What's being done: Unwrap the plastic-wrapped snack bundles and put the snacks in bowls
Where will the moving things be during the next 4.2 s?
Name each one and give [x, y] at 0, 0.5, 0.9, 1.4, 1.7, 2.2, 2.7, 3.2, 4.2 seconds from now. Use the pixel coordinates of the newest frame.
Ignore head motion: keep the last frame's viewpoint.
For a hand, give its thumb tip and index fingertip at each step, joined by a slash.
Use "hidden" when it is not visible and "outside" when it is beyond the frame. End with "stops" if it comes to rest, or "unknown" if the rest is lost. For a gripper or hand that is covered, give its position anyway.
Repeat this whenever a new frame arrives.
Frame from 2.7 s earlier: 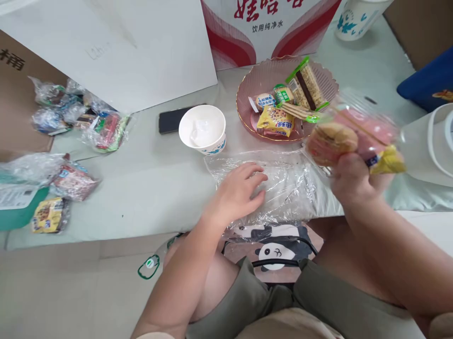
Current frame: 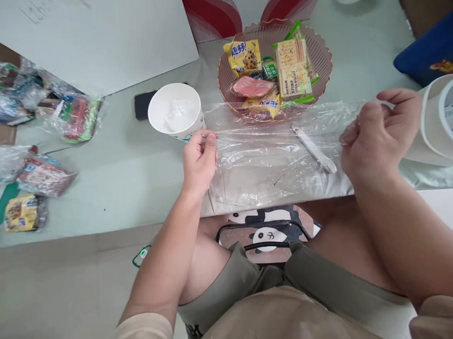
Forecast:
clear plastic wrap sheet: [276, 155] [262, 156] [259, 160] [259, 161] [259, 161] [270, 160] [250, 157] [251, 159] [233, 173]
left hand: [216, 130]/[217, 139] [196, 121]/[200, 133] [188, 121]/[191, 134] [194, 123]/[198, 134] [197, 124]/[197, 136] [211, 130]/[210, 140] [171, 122]/[180, 133] [162, 126]/[166, 132] [171, 150]/[177, 152]
right hand: [359, 108]/[363, 102] [315, 120]/[318, 127] [324, 130]/[310, 138] [310, 159]/[306, 142] [314, 159]/[310, 137] [352, 103]/[346, 126] [319, 142]/[318, 126] [322, 172]/[316, 126] [276, 149]/[274, 136]

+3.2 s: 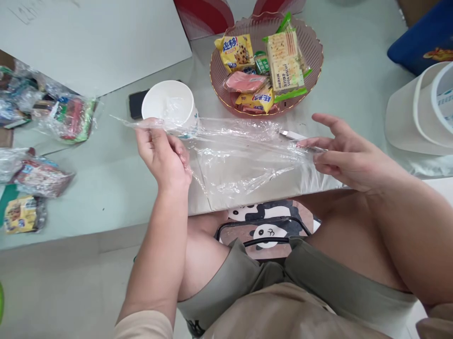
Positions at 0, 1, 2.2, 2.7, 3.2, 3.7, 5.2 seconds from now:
clear plastic wrap sheet: [244, 153] [227, 169] [238, 169] [227, 175] [223, 182] [240, 181] [264, 145]
left hand: [154, 123]/[158, 129] [162, 146]/[170, 148] [182, 145]/[186, 140] [198, 149]/[185, 154] [180, 169]/[182, 170] [237, 179]/[243, 161] [252, 172]/[237, 168]
right hand: [315, 164]/[309, 119] [271, 144]/[268, 131] [292, 135]/[282, 137] [279, 181]/[279, 188] [270, 197]/[276, 197] [256, 178]/[240, 162] [293, 154]/[303, 103]

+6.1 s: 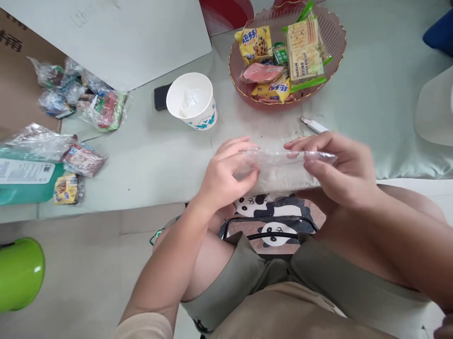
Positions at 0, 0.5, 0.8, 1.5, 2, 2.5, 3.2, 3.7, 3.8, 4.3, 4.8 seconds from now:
clear plastic wrap sheet: [280, 168] [269, 144] [270, 144] [269, 148] [274, 146] [270, 135] [279, 142] [251, 148] [256, 146] [243, 147] [198, 103]
left hand: [257, 173]/[257, 169] [268, 155]/[255, 149] [264, 161]/[265, 151] [258, 146]/[254, 126] [258, 147]/[253, 145] [257, 137]/[248, 145] [270, 156]/[263, 156] [253, 131]/[257, 134] [260, 145]/[260, 134] [184, 114]/[186, 134] [146, 118]/[150, 138]
right hand: [300, 160]/[304, 163] [272, 161]/[271, 162] [280, 154]/[277, 142] [278, 150]/[283, 122] [291, 141]/[289, 143] [283, 137]/[291, 147] [269, 151]/[283, 113] [262, 158]/[249, 150] [258, 151]/[255, 146] [239, 146]/[254, 128] [199, 104]/[191, 104]

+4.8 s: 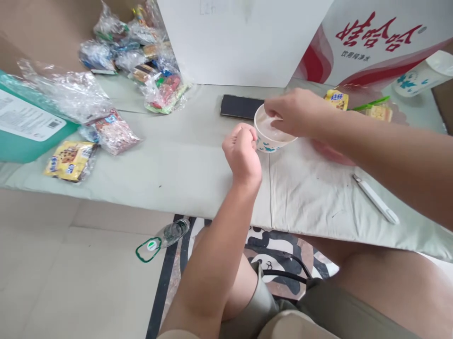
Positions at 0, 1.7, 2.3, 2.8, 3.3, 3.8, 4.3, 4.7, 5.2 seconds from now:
white utility knife: [377, 199] [377, 199] [377, 199] [377, 199] [377, 199] [385, 193] [396, 199] [393, 206] [362, 239]
bunch of red and green snack bars: [166, 93] [283, 182] [312, 188] [303, 190] [298, 185] [300, 187] [304, 190] [306, 190] [308, 191]
clear plastic wrap sheet: [164, 93] [287, 179] [314, 185] [304, 188] [298, 183] [302, 185] [306, 188] [308, 189] [311, 190]
right hand: [277, 125]/[269, 122] [276, 213]/[260, 197] [335, 212]/[335, 191] [330, 193]/[330, 185] [348, 186]/[351, 184] [379, 199]/[378, 201] [403, 209]/[387, 190] [373, 197]/[369, 191] [345, 231]/[344, 223]

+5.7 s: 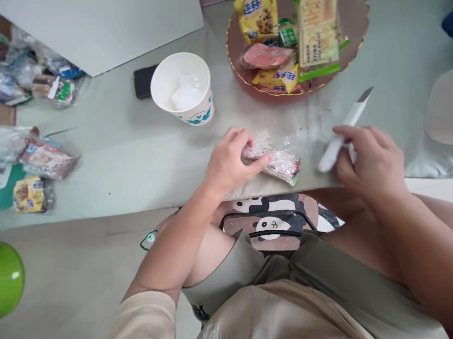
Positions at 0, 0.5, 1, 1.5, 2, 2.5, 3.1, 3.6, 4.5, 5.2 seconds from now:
white utility knife: [343, 134] [334, 119] stops
bunch of red and green snack bars: [273, 161] [266, 157] [278, 154] [279, 153] [273, 156] [271, 154] [262, 161] [279, 172] [279, 40] [279, 40]
clear plastic wrap sheet: [273, 157] [269, 153] [289, 151] [288, 156] [277, 171] [277, 178] [259, 174] [260, 163] [269, 160] [267, 167]
left hand: [262, 155]/[252, 151] [233, 143]/[237, 139] [224, 138]/[224, 128] [226, 187]/[228, 197] [227, 190]/[232, 205] [246, 167]/[261, 154] [232, 112]/[234, 117] [225, 110]/[227, 116] [228, 115]/[233, 121] [231, 119]/[236, 124]
right hand: [341, 154]/[328, 135] [297, 164]/[283, 152] [369, 138]/[362, 132] [326, 168]/[336, 142] [331, 169]/[317, 150] [310, 185]/[303, 189] [274, 167]/[263, 148] [285, 169]/[274, 158] outside [276, 17]/[303, 47]

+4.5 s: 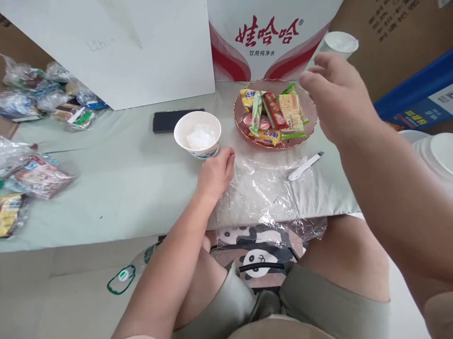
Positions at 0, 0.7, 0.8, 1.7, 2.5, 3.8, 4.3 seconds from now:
clear plastic wrap sheet: [263, 193] [262, 198] [263, 198] [284, 186] [267, 184] [281, 179] [270, 181]
left hand: [232, 156]/[235, 160] [235, 159]/[238, 163] [235, 159]/[238, 163] [245, 166]/[232, 165] [234, 149]/[224, 150] [240, 162]/[234, 150] [243, 175]/[242, 151]
right hand: [297, 83]/[290, 65] [268, 105]/[284, 121] [279, 112]/[278, 122] [342, 159]/[329, 153] [298, 190]/[301, 180] [332, 168]/[332, 170] [341, 172]/[354, 162]

